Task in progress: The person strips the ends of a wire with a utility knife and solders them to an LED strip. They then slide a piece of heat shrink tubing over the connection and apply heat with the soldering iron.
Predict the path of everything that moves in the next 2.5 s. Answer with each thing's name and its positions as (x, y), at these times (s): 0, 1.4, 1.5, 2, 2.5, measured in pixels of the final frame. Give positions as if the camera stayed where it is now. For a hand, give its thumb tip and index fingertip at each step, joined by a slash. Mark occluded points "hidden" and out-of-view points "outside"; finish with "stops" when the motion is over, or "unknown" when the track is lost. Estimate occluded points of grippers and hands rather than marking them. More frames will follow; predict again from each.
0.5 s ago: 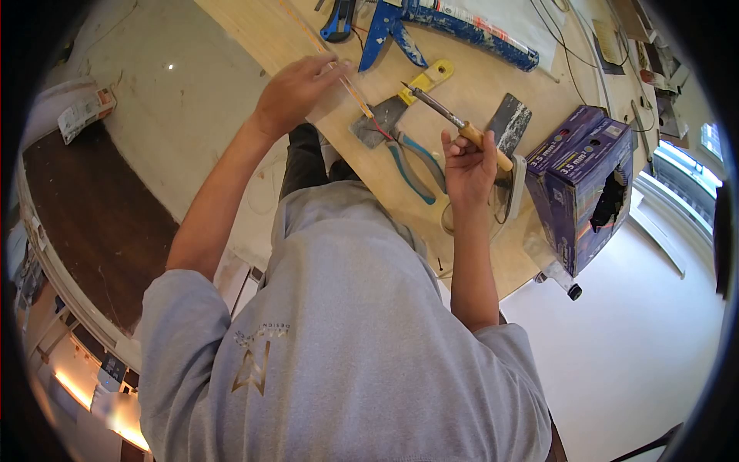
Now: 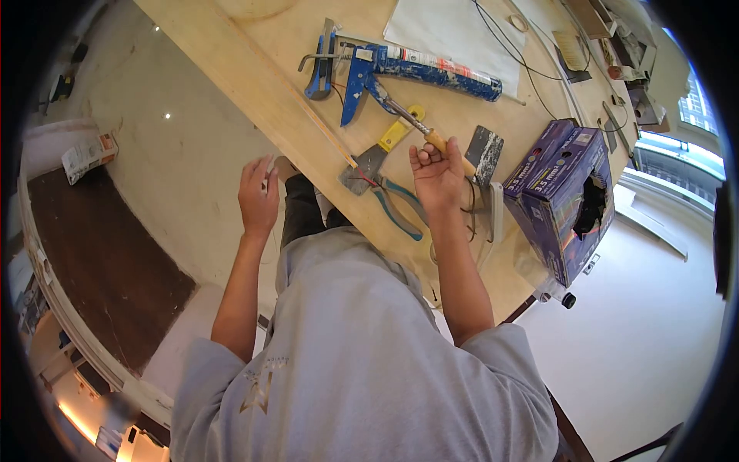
soldering iron with wooden handle: (430, 135) (378, 72) (378, 73) (370, 81) (362, 87)
small piece of solder wire: (267, 180) (281, 207) (281, 207) (278, 213) (265, 214)
left hand: (274, 170)/(272, 154) (290, 199)/(289, 191) (290, 199)/(290, 191) (286, 205)/(286, 200) (273, 207)/(271, 200)
right hand: (456, 142)/(439, 142) (393, 80)/(382, 76) (391, 85)/(382, 80) (376, 111)/(385, 85) (360, 194)/(360, 187)

